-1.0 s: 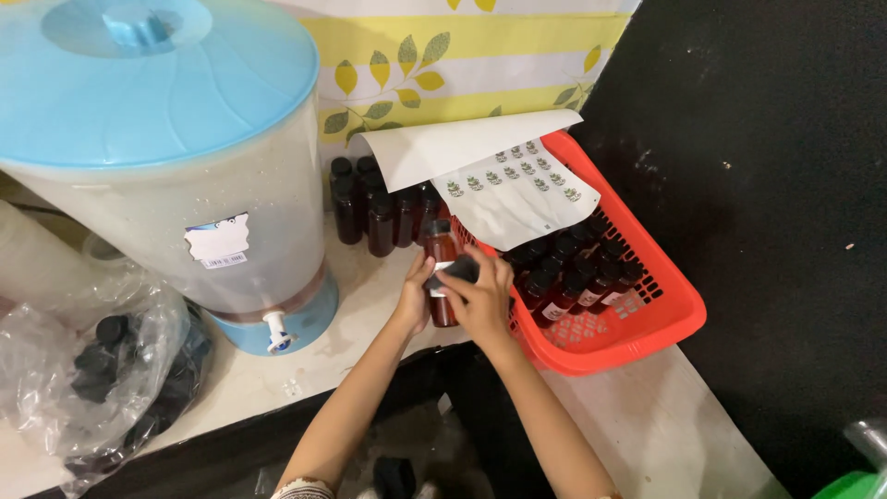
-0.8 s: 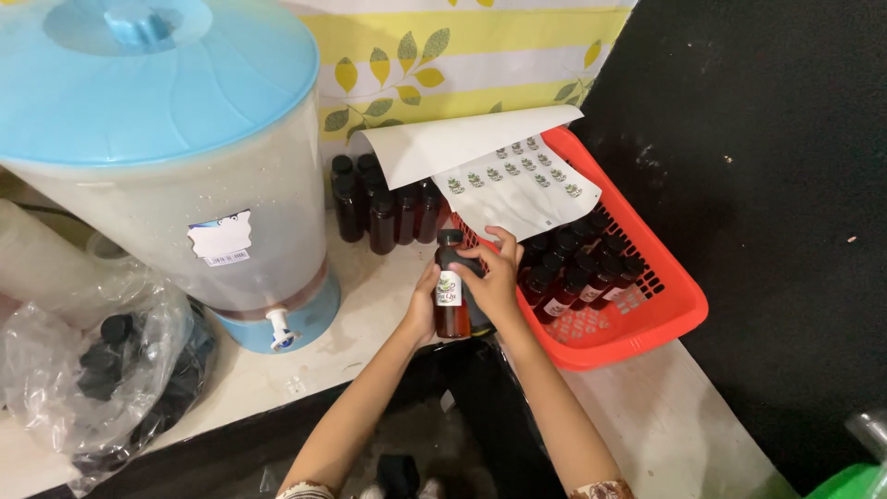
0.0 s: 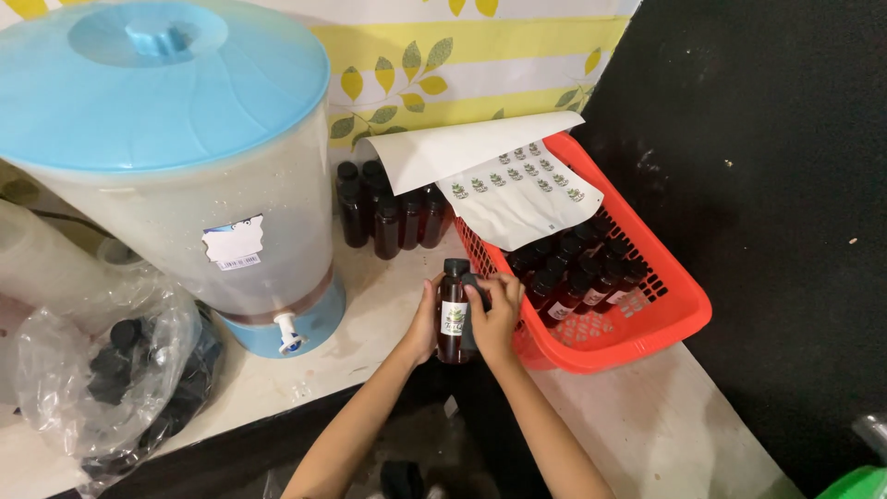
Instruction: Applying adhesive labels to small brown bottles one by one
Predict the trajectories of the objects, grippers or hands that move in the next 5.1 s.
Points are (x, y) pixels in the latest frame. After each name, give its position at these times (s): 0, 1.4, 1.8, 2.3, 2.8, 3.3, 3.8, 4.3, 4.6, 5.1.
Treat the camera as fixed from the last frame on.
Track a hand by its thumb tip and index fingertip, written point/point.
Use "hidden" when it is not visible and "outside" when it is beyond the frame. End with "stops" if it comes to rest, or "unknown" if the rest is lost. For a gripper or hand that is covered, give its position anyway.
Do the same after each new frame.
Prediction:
small brown labeled bottle with black cap: (455, 313) (447, 299) (451, 309) (448, 290) (461, 287) (461, 289) (448, 290) (449, 306) stops
dark gray wiping cloth: (473, 312) (467, 317) (472, 321) (450, 356) (449, 357) (450, 359) (463, 352) (465, 317) (468, 312) (465, 332)
left hand: (426, 271)/(450, 262) (448, 284)/(438, 261) (473, 307)/(459, 275) (472, 294)/(446, 257) (477, 307)/(465, 261) (476, 306)/(463, 262) (466, 285)/(446, 257) (449, 269)/(452, 267) (444, 281)/(446, 267) (446, 282)/(442, 268)
right hand: (467, 288)/(475, 286) (454, 325)/(458, 316) (472, 294)/(477, 302) (470, 307)/(452, 313) (473, 303)/(454, 304) (473, 312)/(455, 309) (486, 326)/(490, 323) (460, 328)/(457, 312) (459, 330)/(457, 320) (457, 320)/(464, 315)

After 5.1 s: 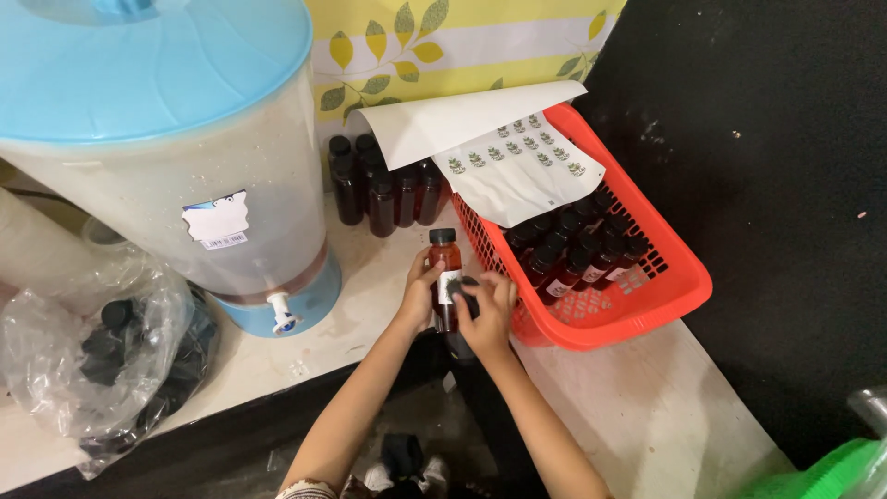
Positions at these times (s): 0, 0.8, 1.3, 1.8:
small brown labeled bottle with black cap: (446, 281) (442, 294) (440, 301) (452, 270)
dark gray wiping cloth: (462, 309) (466, 312) (464, 301) (447, 334)
left hand: (442, 259)/(438, 244) (437, 264)/(444, 252) (443, 269)/(450, 271) (461, 261)/(455, 239)
right hand: (453, 297)/(461, 292) (467, 278)/(470, 274) (447, 293)/(447, 284) (459, 282)/(446, 280)

